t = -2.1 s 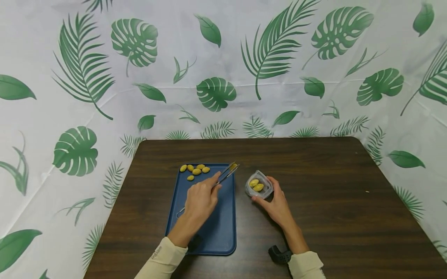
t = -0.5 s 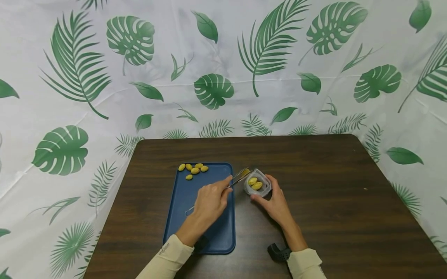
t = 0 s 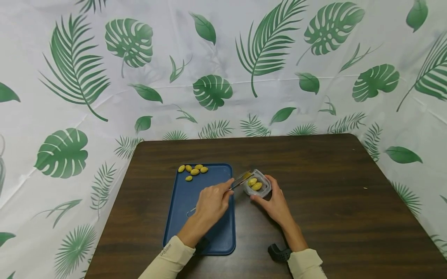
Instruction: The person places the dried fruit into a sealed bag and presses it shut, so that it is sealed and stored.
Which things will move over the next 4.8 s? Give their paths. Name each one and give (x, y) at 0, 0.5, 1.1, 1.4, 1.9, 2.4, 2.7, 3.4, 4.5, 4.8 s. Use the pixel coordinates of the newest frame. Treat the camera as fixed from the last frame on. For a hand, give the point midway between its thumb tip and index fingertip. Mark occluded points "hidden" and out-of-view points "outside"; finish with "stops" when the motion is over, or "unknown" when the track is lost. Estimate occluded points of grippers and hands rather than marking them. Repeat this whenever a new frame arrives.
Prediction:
metal tongs: (231, 185) (233, 188) (234, 189) (231, 187) (226, 187) (220, 186) (216, 184) (209, 182) (202, 180) (200, 179)
yellow oval dried fruit: (247, 175) (250, 178) (254, 181) (261, 188) stops
left hand: (237, 185) (239, 187) (242, 187) (237, 186) (231, 186) (226, 186) (221, 185) (214, 182) (206, 180) (203, 179)

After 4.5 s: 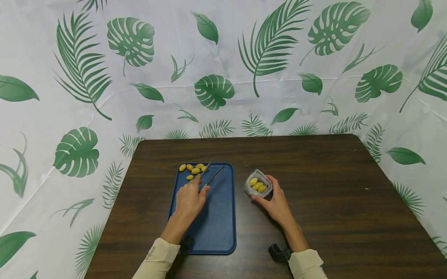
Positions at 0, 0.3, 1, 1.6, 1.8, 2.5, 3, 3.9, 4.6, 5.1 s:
metal tongs: (203, 180) (201, 179) (197, 180) (197, 181) (197, 181) (198, 181) (197, 179) (195, 174) stops
yellow oval dried fruit: (205, 168) (205, 168) (205, 168) (205, 168) (206, 169) (208, 169) (209, 165) (208, 160) (208, 158) (211, 159)
left hand: (207, 179) (205, 179) (200, 179) (200, 181) (200, 182) (201, 183) (201, 179) (198, 174) stops

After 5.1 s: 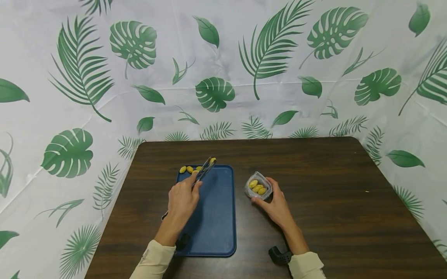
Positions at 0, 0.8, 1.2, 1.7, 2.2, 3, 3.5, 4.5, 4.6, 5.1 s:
metal tongs: (199, 176) (207, 178) (209, 179) (212, 181) (215, 182) (221, 184) (224, 187) (232, 191) stops
yellow oval dried fruit: (212, 160) (221, 163) (224, 165) (228, 166) (231, 169) (238, 172) (243, 175) (251, 179) (252, 180) (254, 183)
left hand: (202, 176) (210, 178) (212, 179) (216, 181) (218, 183) (225, 186) (229, 188) (237, 191) stops

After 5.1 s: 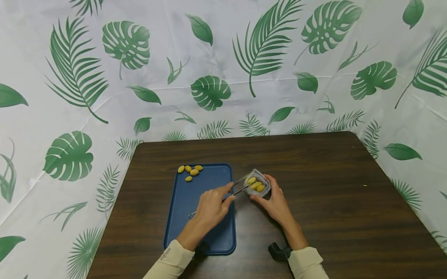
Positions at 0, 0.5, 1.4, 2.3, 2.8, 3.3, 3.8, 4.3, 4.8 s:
metal tongs: (232, 190) (222, 186) (210, 184) (203, 186) (200, 186) (193, 186) (188, 186) (183, 188) (179, 189)
left hand: (237, 189) (225, 185) (216, 184) (208, 185) (205, 186) (199, 186) (193, 186) (188, 187) (183, 188)

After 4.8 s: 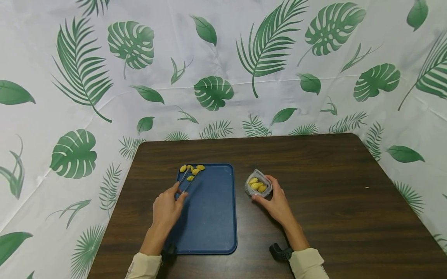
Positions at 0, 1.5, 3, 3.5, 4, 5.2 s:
metal tongs: (181, 188) (180, 189) (185, 184) (192, 182) (198, 182) (211, 184)
yellow oval dried fruit: (190, 178) (189, 178) (197, 169) (204, 168) (211, 167) (225, 171)
left hand: (185, 187) (183, 188) (188, 182) (196, 181) (203, 181) (214, 185)

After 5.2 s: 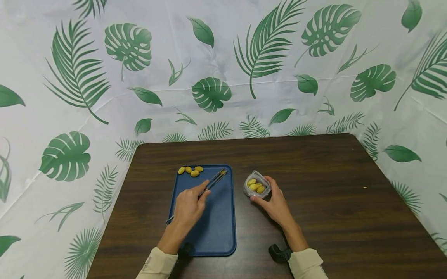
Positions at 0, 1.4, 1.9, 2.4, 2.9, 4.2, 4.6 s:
metal tongs: (209, 185) (222, 189) (225, 190) (230, 192) (233, 193) (228, 187) (225, 186)
yellow oval dried fruit: (223, 172) (237, 177) (241, 179) (246, 180) (250, 181) stops
left hand: (212, 186) (225, 189) (230, 190) (234, 191) (238, 192) (234, 185) (230, 185)

